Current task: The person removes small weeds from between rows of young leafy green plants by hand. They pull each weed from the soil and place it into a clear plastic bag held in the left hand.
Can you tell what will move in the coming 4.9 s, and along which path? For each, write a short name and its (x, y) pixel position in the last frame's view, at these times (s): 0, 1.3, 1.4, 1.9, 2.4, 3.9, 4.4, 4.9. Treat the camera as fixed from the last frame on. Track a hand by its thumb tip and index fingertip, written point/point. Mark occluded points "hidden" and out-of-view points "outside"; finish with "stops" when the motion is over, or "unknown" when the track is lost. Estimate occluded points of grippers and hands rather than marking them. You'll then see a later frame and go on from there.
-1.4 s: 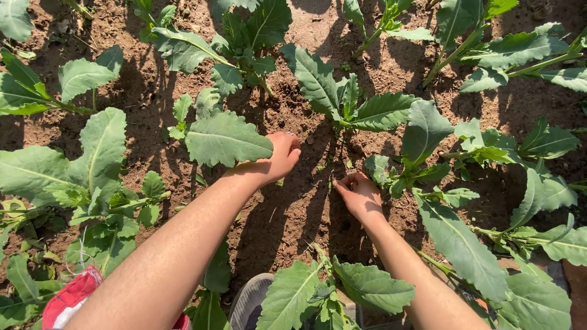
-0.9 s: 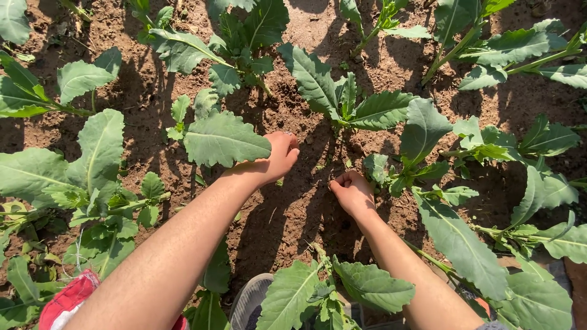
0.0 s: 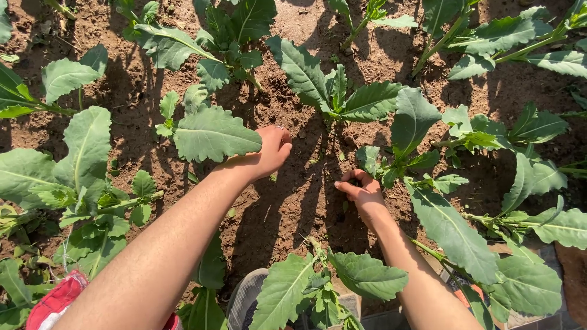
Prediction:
bunch of small weeds: (354, 182) (368, 202) (370, 201) hidden hidden (360, 205) (371, 216) (373, 206)
right hand: (336, 183)/(340, 179) (386, 194)/(373, 205) (387, 193)/(375, 203) (382, 189)/(368, 208) (385, 188)/(374, 209) (340, 201)/(349, 199) (367, 203)/(364, 198) (378, 186)/(366, 197)

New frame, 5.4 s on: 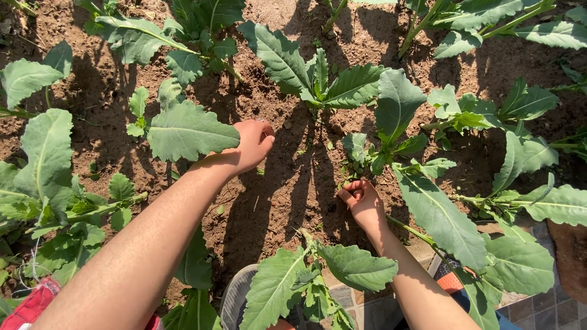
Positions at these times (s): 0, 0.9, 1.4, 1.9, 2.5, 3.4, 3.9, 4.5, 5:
bunch of small weeds: (355, 192) (360, 190) (363, 188) (351, 147) (566, 191) hidden hidden (392, 174) (396, 172)
young leafy green plant: (385, 147) (385, 147) (385, 147) (401, 103) (423, 101) (396, 142) (376, 137) (378, 143) (377, 144)
left hand: (273, 141)/(271, 142) (272, 140)/(270, 142) (272, 139)/(270, 142) (300, 129)/(296, 132) (481, 156)/(465, 163) (397, 147)/(408, 132) (371, 143)/(379, 122) (371, 136)/(379, 126) (371, 141)/(375, 126)
right hand: (341, 191)/(348, 188) (339, 190)/(344, 190) (359, 178)/(363, 175) (334, 142)/(324, 141) (541, 179)/(529, 190) (379, 172)/(378, 167) (363, 166)/(360, 167) (382, 164)/(379, 170) (383, 168)/(383, 161)

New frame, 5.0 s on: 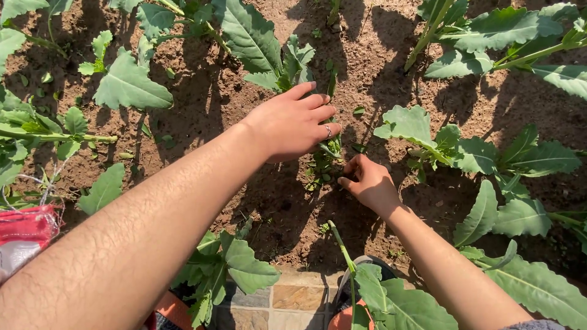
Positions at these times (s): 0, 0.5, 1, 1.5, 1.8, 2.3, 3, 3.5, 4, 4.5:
bunch of small weeds: (353, 184) (357, 182) (338, 178) (342, 183) (346, 187) (329, 183) hidden hidden hidden hidden
right hand: (344, 178)/(348, 170) (350, 171)/(354, 173) (329, 181)/(333, 175) (326, 180)/(330, 177) (339, 176)/(339, 179) (319, 185)/(322, 181) (323, 181)/(319, 182) (313, 194)/(313, 185) (310, 193)/(314, 191) (325, 182)/(318, 185)

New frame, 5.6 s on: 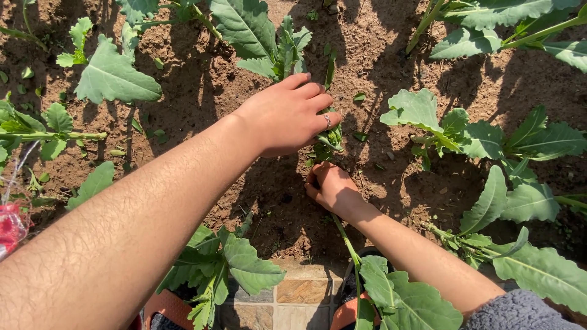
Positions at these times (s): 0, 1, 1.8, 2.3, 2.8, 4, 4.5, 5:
bunch of small weeds: hidden (340, 161) (353, 174) (362, 182) (358, 178) (357, 180) (345, 176) (335, 173)
left hand: (323, 137)/(330, 117) (319, 124)/(324, 112) (319, 124)/(322, 113) (317, 127)/(323, 115) (316, 127)/(324, 114) (320, 130)/(323, 114) stops
right hand: (308, 188)/(312, 187) (323, 162)/(329, 157) (323, 165)/(327, 162) (356, 170)/(358, 171) (348, 162)/(341, 161) (346, 170)/(342, 163) (332, 159)/(325, 160) (311, 164)/(323, 164)

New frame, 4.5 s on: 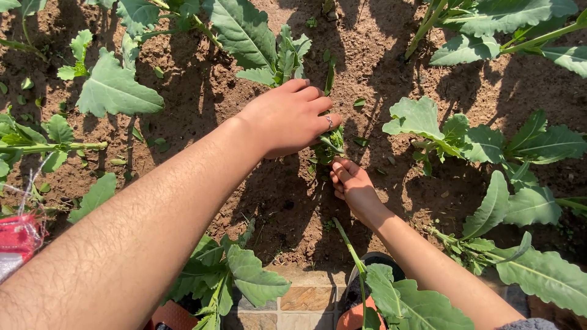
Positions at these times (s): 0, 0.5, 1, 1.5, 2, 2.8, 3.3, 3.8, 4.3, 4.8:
bunch of small weeds: (349, 182) (338, 179) (328, 175) (362, 184) (355, 176) (358, 174) (350, 177) (365, 190) (346, 178) (356, 178)
right hand: (335, 164)/(327, 165) (314, 171)/(326, 170) (317, 177)/(328, 179) (351, 177)/(360, 175) (344, 178)/(347, 175) (345, 174)/(346, 177) (338, 180)/(339, 178) (353, 184)/(354, 178) (329, 179)/(332, 180) (324, 179)/(327, 175)

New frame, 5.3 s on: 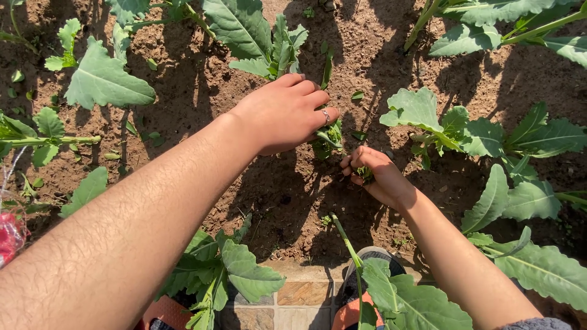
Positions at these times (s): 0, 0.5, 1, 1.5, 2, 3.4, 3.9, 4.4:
bunch of small weeds: (364, 173) (365, 143) (361, 132) (366, 148) (354, 153) (383, 175) (400, 173) (409, 192)
left hand: (318, 130)/(324, 114) (314, 129)/(323, 115) (311, 131)/(322, 114) (313, 132)/(322, 114) (312, 134)/(323, 114) (305, 138)/(319, 119) (295, 148)/(316, 121) (297, 148)/(320, 120)
right hand: (352, 164)/(354, 164) (344, 148)/(348, 142) (344, 138)/(347, 137) (353, 151)/(353, 150) (344, 159)/(349, 154) (369, 176)/(370, 173) (382, 171)/(388, 168) (407, 188)/(397, 184)

